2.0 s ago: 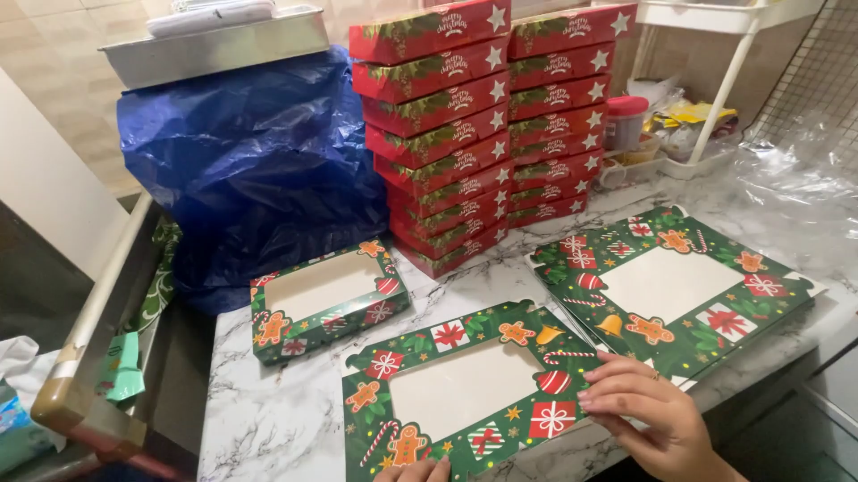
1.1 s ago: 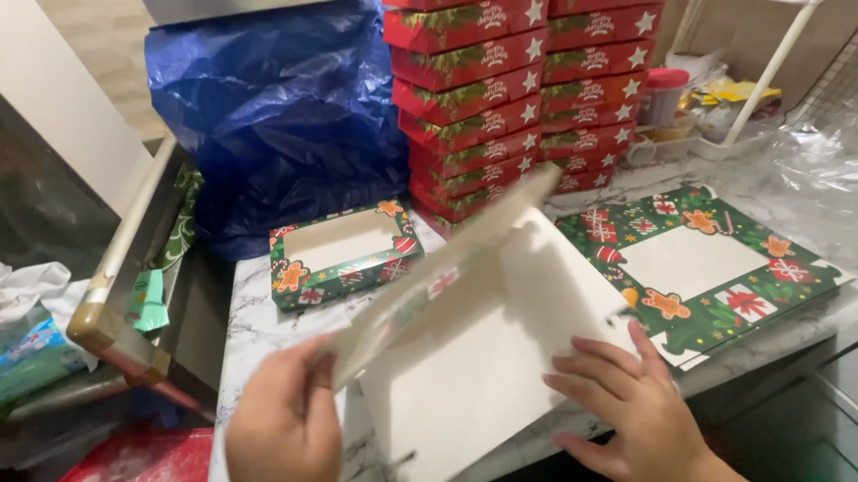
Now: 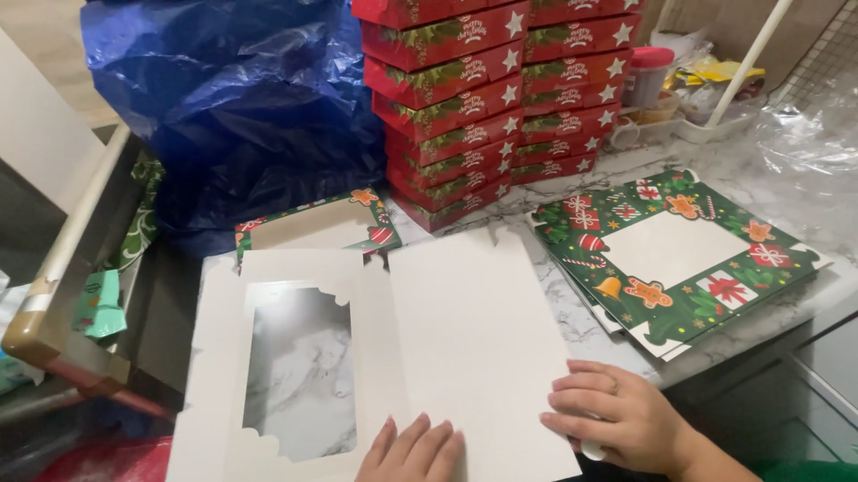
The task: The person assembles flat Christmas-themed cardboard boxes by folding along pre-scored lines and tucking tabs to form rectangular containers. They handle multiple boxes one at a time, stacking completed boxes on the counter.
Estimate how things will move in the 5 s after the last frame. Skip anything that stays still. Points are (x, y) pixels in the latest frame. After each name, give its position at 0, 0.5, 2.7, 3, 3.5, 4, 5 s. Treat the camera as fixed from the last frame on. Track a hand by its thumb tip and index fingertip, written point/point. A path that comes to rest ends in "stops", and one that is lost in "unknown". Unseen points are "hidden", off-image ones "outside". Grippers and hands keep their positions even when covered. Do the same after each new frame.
green Christmas window box blank: (389, 364) (380, 366) (422, 291) (407, 309) (405, 296) (407, 306) (440, 314)
left hand: (455, 449)/(456, 434) (469, 434)/(461, 415) (350, 443)/(362, 416) (335, 454)/(346, 405) (408, 460)/(405, 422) (376, 419)/(395, 412) (431, 436)/(433, 430)
right hand: (568, 441)/(542, 417) (545, 412)/(531, 401) (570, 402)/(547, 395) (509, 390)/(486, 391) (503, 376)/(478, 387) (489, 377)/(479, 377) (531, 273)/(539, 253)

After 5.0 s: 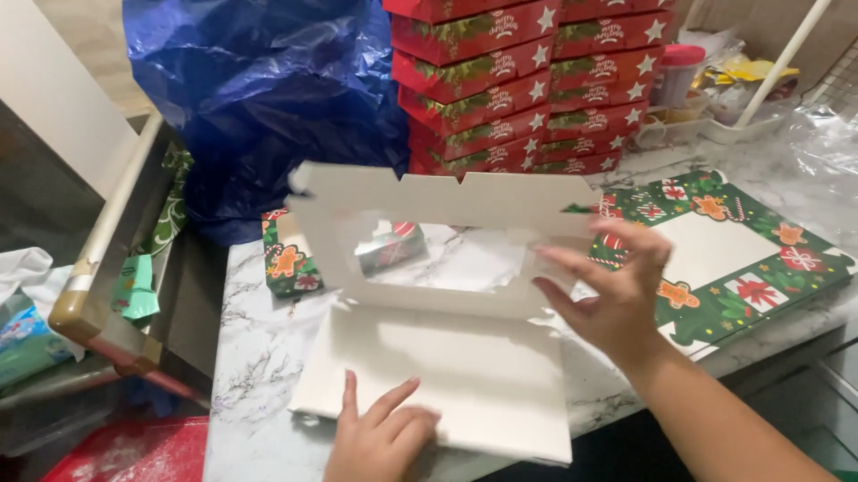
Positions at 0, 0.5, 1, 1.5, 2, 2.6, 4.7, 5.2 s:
green Christmas window box blank: (442, 315) (470, 346) (498, 342) (515, 321) (504, 315) (511, 314) (445, 369) (457, 373)
left hand: (429, 434)/(431, 429) (379, 457)/outside unknown
right hand: (535, 277)/(543, 257) (610, 402)/(560, 405) (578, 460)/(581, 457) (536, 431)/(515, 431) (516, 392)/(494, 383) outside/(464, 391) (602, 434)/(583, 437) (616, 398)/(602, 371)

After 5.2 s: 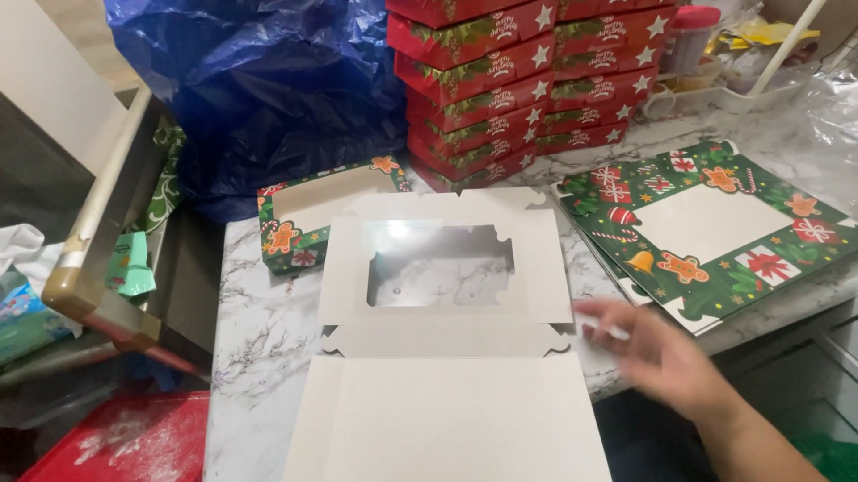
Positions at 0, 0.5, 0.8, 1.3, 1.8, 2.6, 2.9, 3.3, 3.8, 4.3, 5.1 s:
green Christmas window box blank: (455, 345) (465, 349) (467, 338) (468, 340) (473, 345) (475, 357) (479, 363) (465, 423) (455, 429) (469, 434) (483, 434)
right hand: (608, 367)/(596, 341) (554, 329)/(575, 258) (548, 329)/(579, 261) (555, 308)/(557, 267) (559, 323)/(573, 280) (575, 336)/(546, 320) (587, 360)/(546, 354) (588, 440)/(559, 425) (583, 424)/(550, 439) (584, 425)/(550, 436) (649, 336)/(579, 328)

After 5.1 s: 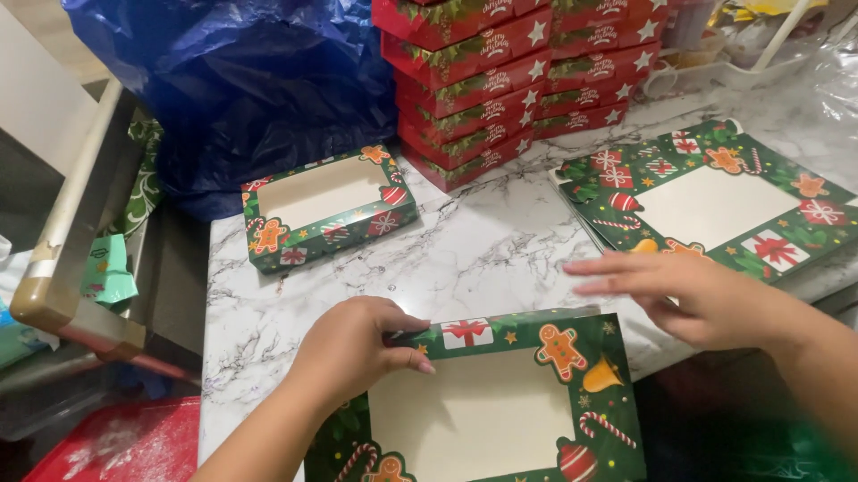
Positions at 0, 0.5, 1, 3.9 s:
green Christmas window box blank: (476, 406) (506, 392) (569, 363) (535, 290)
left hand: (437, 367)/(428, 331) (443, 351)/(444, 366) (456, 338)/(421, 370) (525, 475)/(498, 396)
right hand: (643, 301)/(572, 297) (565, 306)/(568, 314) (562, 275)/(568, 300) (632, 374)/(591, 360)

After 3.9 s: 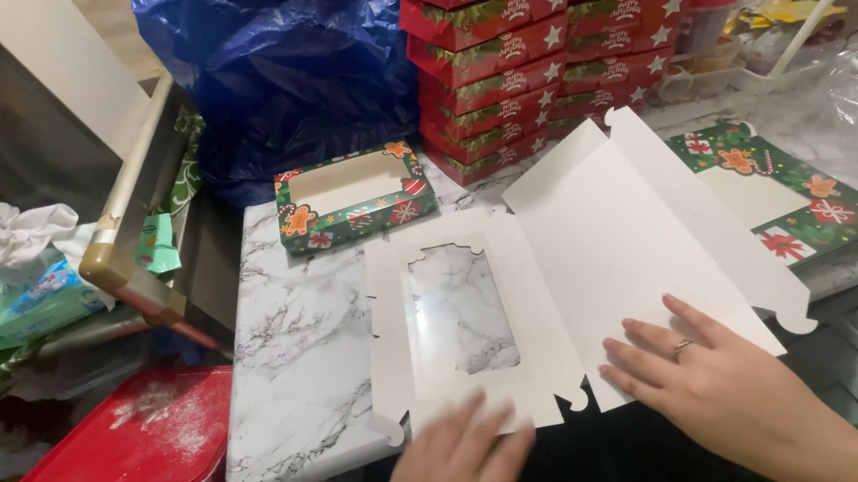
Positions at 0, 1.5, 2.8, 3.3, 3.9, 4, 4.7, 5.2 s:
green Christmas window box blank: (556, 295) (582, 279) (566, 281) (481, 281) (475, 271) (474, 270) (465, 265) (467, 255)
left hand: (542, 477)/(517, 397) (507, 374)/(506, 328) (530, 451)/(519, 436) (495, 460)/(499, 443) (491, 443)/(496, 417) (498, 435)/(504, 405) (452, 427)/(461, 410) (441, 367)/(443, 387)
right hand: (653, 382)/(611, 366) (567, 361)/(525, 334) (742, 400)/(665, 362) (592, 445)/(572, 426) (565, 416)/(545, 399) (559, 416)/(541, 397) (580, 392)/(556, 388) (574, 352)/(568, 340)

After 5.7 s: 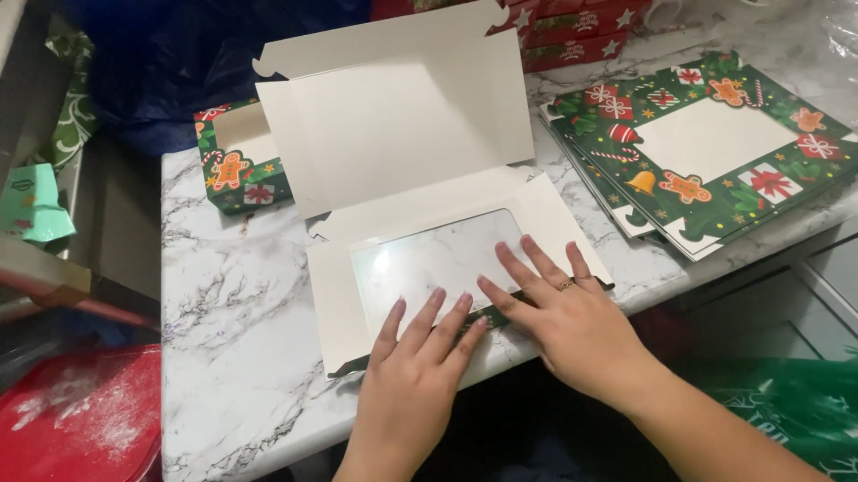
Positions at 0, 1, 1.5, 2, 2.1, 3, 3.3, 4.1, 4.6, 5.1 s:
green Christmas window box blank: (422, 201) (430, 232) (355, 294) (324, 329) (321, 324) (313, 311) (320, 309) (390, 302) (390, 258) (367, 294)
left hand: (450, 351)/(483, 321) (428, 401)/(450, 344) (468, 417)/(472, 399) (477, 380)/(458, 379) (465, 385)/(445, 380) (428, 353)/(428, 317) (473, 398)/(448, 323) (436, 441)/(438, 451) (386, 411)/(393, 405) (464, 417)/(438, 417)
right hand: (522, 327)/(480, 283) (612, 297)/(598, 305) (573, 259)/(540, 251) (515, 376)/(499, 362) (517, 354)/(494, 350) (490, 338)/(455, 311) (470, 413)/(463, 302) (598, 358)/(574, 359) (492, 348)/(472, 359) (554, 470)/(537, 421)

